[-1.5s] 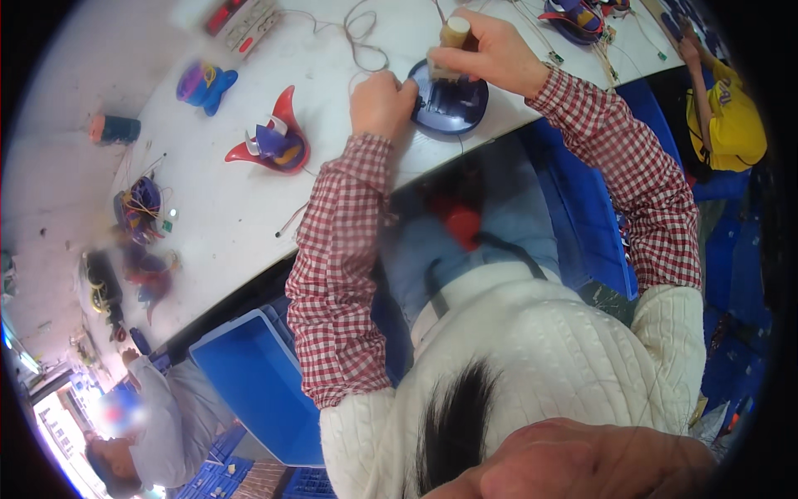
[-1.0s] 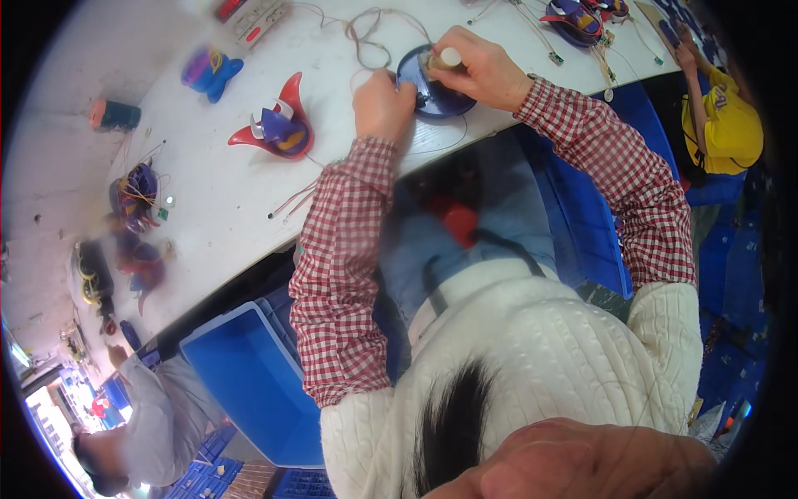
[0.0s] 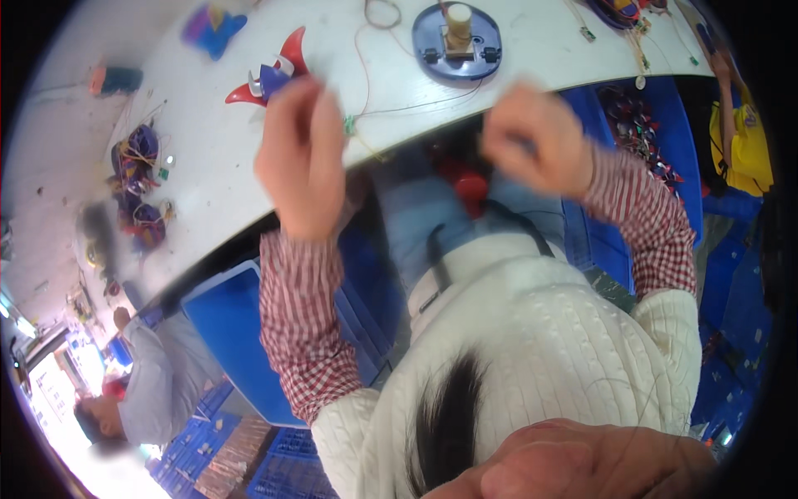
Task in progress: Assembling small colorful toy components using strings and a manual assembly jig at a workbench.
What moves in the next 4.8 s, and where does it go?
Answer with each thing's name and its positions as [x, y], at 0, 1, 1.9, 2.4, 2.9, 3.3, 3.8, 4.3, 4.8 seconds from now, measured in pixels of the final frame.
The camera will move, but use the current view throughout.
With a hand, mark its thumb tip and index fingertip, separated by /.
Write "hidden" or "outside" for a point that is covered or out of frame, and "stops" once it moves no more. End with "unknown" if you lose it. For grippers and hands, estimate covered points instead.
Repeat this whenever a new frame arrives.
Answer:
green main circuit board with wires: [348, 125] [390, 102] [385, 68] [385, 68] [385, 68] [375, 59] [374, 65] stops
small green and brown switch board: hidden hidden [332, 213] [348, 211] [419, 184] [431, 186] [430, 179] [430, 179] [441, 171]
small round speaker on yellow wires: hidden [433, 170] [446, 171] [447, 178] hidden hidden hidden hidden hidden
left hand: [341, 107]/[332, 92] [373, 100]/[362, 101] [305, 240]/[297, 230] [337, 215]/[336, 201] [405, 198]/[402, 181] [371, 79]/[361, 60] [363, 77]/[357, 69] [367, 75]/[359, 60] [383, 160]/[377, 141]
right hand: [483, 136]/[478, 99] [435, 184]/[422, 184] [449, 184]/[441, 181] [453, 182]/[446, 181] [429, 193]/[431, 198] [439, 189]/[445, 196] [435, 180]/[439, 187] [436, 180]/[439, 188] [443, 167]/[443, 180]

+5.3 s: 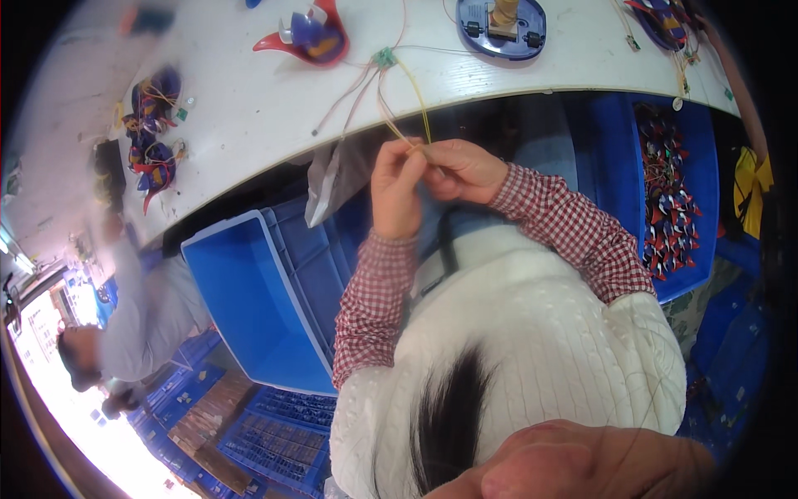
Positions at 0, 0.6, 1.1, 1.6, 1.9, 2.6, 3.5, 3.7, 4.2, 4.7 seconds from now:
small green and brown switch board: [416, 147] [414, 149] [420, 159] [418, 160] [412, 155] [413, 151] [411, 150] [412, 150] [397, 141] [378, 145]
left hand: [413, 155]/[421, 143] [410, 153]/[418, 155] [388, 73]/[378, 52] [387, 69]/[379, 51] [367, 102]/[354, 77] [379, 51]/[374, 42] [377, 52]/[375, 49] [353, 79]/[343, 67] [389, 147]/[397, 135] [371, 149]/[378, 131]
right hand: [425, 152]/[425, 166] [427, 151]/[420, 145] [431, 155]/[423, 151] [428, 154]/[419, 153] [423, 150]/[415, 149] [422, 147]/[415, 145] [420, 145]/[415, 143] [420, 146]/[414, 144] [441, 113]/[420, 138] [440, 150]/[429, 130]

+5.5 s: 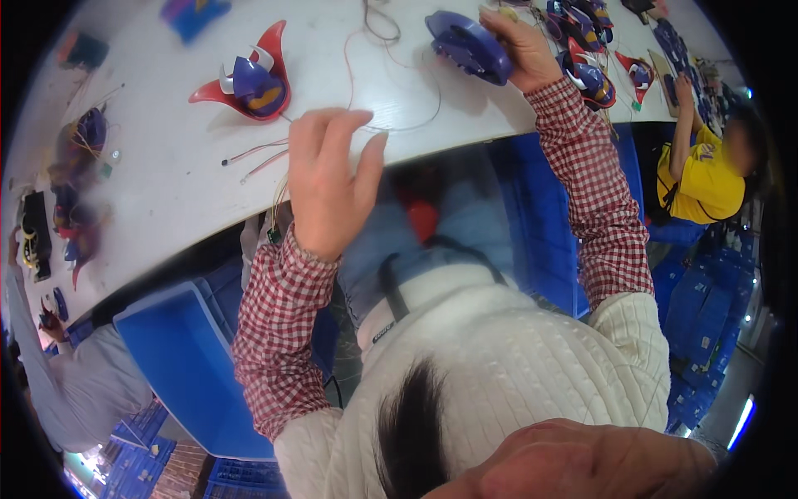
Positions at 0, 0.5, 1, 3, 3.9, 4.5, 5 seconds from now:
round dark blue toy base: [469, 47] [449, 69] [443, 80] [495, 56] stops
wooden-handled test jig: [497, 25] [465, 59] [452, 66] [495, 47] stops
green main circuit board with wires: [353, 81] [353, 81] [353, 81] [353, 81] [353, 81] [353, 81] [367, 92]
small green and brown switch board: [274, 235] hidden hidden [426, 185] [438, 183] [433, 191] [430, 188]
left hand: [381, 151]/[366, 113] [445, 109]/[415, 47] [457, 120]/[425, 48] [390, 180]/[387, 180] [401, 186]/[395, 180] [401, 201]/[393, 189] [368, 88]/[366, 72]
right hand: [477, 15]/[471, 15] [451, 63]/[456, 50] [440, 72]/[446, 59] [423, 188]/[416, 177] [424, 198]/[425, 193] [420, 204]/[411, 194] [417, 198]/[406, 185]

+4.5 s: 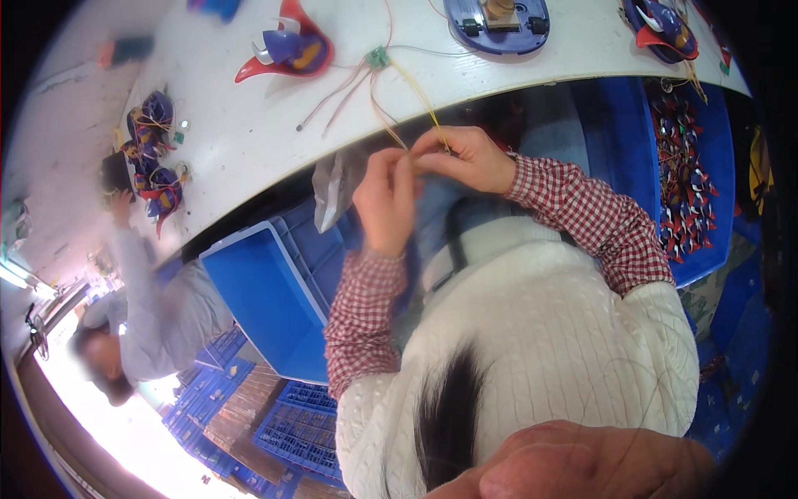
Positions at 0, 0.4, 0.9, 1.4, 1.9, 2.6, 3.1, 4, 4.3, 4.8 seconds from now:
green main circuit board with wires: [377, 57] [371, 62] [357, 68] [357, 69] [353, 60] stops
small green and brown switch board: [411, 158] [412, 155] [345, 171] [345, 171] [345, 171] [365, 160] [382, 144] [388, 144] [390, 144] [396, 148]
small round speaker on yellow wires: hidden hidden [450, 138] [448, 144] [442, 142] [414, 149] hidden hidden hidden hidden
left hand: [406, 162]/[400, 151] [366, 63]/[361, 49] [354, 68]/[351, 66] [355, 68]/[353, 62] [296, 162]/[292, 151] [373, 158]/[377, 148] [400, 145]/[401, 145] stops
right hand: [426, 164]/[417, 155] [425, 158]/[417, 145] [448, 150]/[437, 144] [451, 142]/[437, 139] [443, 139]/[431, 137] [417, 159]/[413, 157] [417, 158]/[412, 150] [424, 155]/[418, 149] stops

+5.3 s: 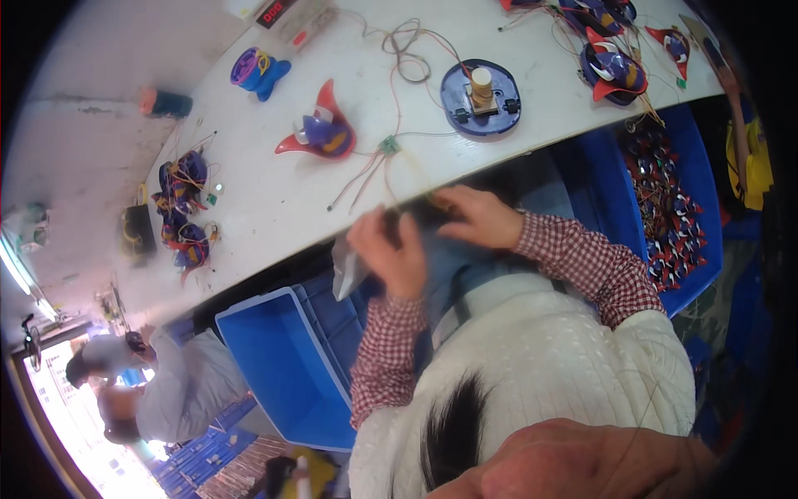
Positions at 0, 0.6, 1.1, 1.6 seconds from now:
round dark blue toy base: [480, 99] [450, 109] [435, 162] [435, 162]
wooden-handled test jig: [481, 90] [457, 102] [473, 38] [486, 44]
green main circuit board with wires: [389, 146] [389, 146] [389, 146] [391, 177]
left hand: [408, 216]/[386, 201] [478, 141]/[425, 82] [400, 191]/[344, 171] [348, 141]/[307, 147]
right hand: [449, 221]/[445, 207] [445, 111]/[445, 96] [452, 30]/[465, 30] [393, 177]/[378, 162]

